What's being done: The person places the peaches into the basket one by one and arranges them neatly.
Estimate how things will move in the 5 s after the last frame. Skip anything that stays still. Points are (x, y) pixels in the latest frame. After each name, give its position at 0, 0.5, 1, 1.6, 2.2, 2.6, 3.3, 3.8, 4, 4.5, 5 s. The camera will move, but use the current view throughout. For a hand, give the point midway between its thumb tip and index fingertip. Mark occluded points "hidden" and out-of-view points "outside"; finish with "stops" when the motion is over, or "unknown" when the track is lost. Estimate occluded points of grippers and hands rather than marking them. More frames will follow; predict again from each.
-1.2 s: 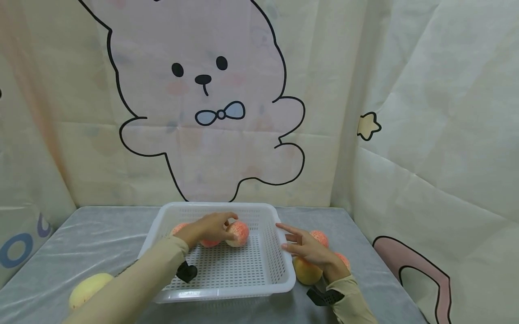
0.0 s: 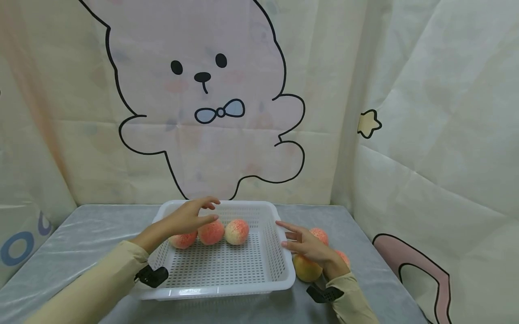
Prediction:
large pale yellow peach: (93, 291) (93, 291) (93, 291) (93, 291) (93, 291) (93, 291) (94, 290) (90, 284) (90, 274) (102, 250) (126, 231)
left hand: (221, 211) (205, 209) (177, 207) (141, 227) (114, 245) (106, 266) (100, 282) (94, 275) (91, 266) (104, 243) (123, 227)

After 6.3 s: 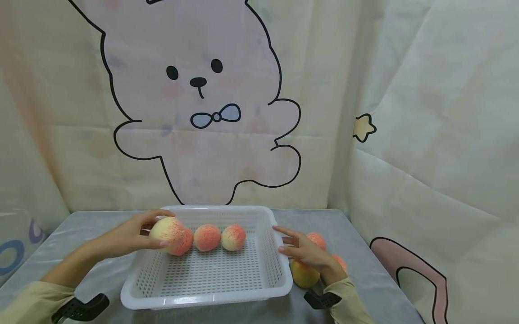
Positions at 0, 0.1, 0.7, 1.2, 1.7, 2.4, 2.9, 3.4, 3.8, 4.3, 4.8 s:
large pale yellow peach: (168, 234) (170, 236) (171, 249) (171, 258) (172, 264) (172, 265) (177, 265) stops
left hand: (173, 231) (176, 234) (177, 251) (176, 261) (176, 265) (177, 266) (180, 252) (161, 225) (155, 227) (155, 234) (154, 234)
right hand: (279, 239) (279, 239) (279, 239) (279, 240) (279, 239) (279, 240) (279, 240) (279, 239) (279, 239) (280, 237) (305, 223)

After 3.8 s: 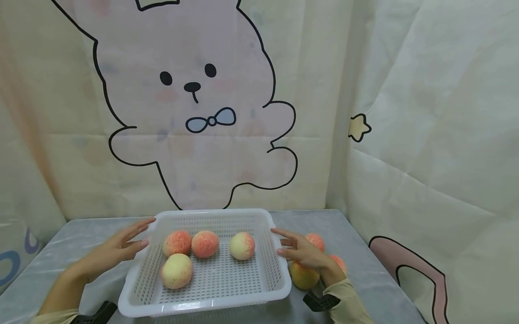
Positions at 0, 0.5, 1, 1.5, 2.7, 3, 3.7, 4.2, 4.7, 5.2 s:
large pink-yellow peach: (337, 265) (337, 265) (337, 265) (337, 265) (334, 269) (334, 266) (329, 243) (310, 235) (294, 229) (278, 231)
right hand: (277, 242) (278, 239) (303, 225) (317, 225) (339, 262) (340, 258) (336, 235) (317, 228) (301, 224) (285, 226)

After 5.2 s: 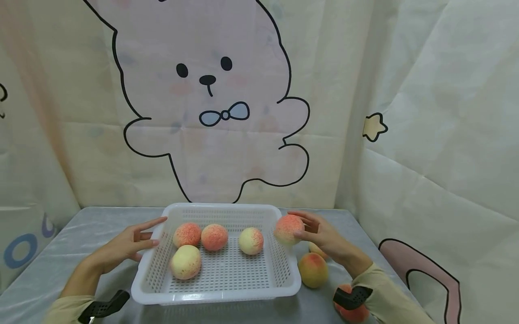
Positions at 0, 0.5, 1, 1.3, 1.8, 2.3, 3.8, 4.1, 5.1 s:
large pink-yellow peach: (289, 229) (270, 232) (249, 242) (235, 251) (212, 267) (201, 277) (195, 280) stops
right hand: (294, 224) (275, 225) (252, 235) (238, 244) (216, 260) (207, 273) (200, 276) (206, 270) (258, 227)

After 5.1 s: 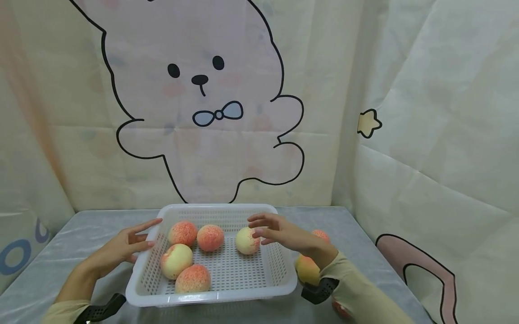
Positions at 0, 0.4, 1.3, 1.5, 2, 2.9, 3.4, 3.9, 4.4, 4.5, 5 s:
small pink speckled peach: (319, 239) (319, 239) (319, 239) (319, 239) (318, 244) (316, 229) (302, 226) (275, 234) (241, 250) (236, 252) (218, 251)
right hand: (253, 227) (281, 219) (323, 224) (323, 230) (322, 238) (320, 224) (306, 221) (279, 229) (243, 246) (237, 249) (219, 248)

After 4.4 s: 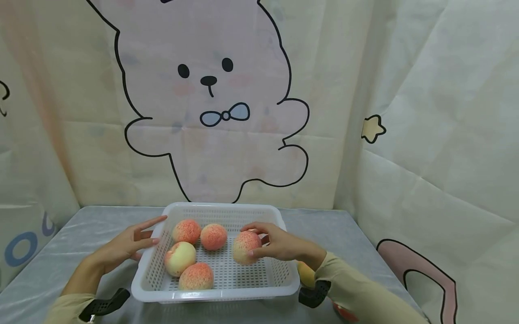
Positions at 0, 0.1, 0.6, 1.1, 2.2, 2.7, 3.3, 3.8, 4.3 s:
small pink speckled peach: (247, 248) (242, 249) (223, 249) (223, 257) (222, 260) stops
right hand: (247, 245) (242, 247) (223, 247) (222, 254) (222, 255) (227, 250) (292, 232) (337, 255) (350, 279)

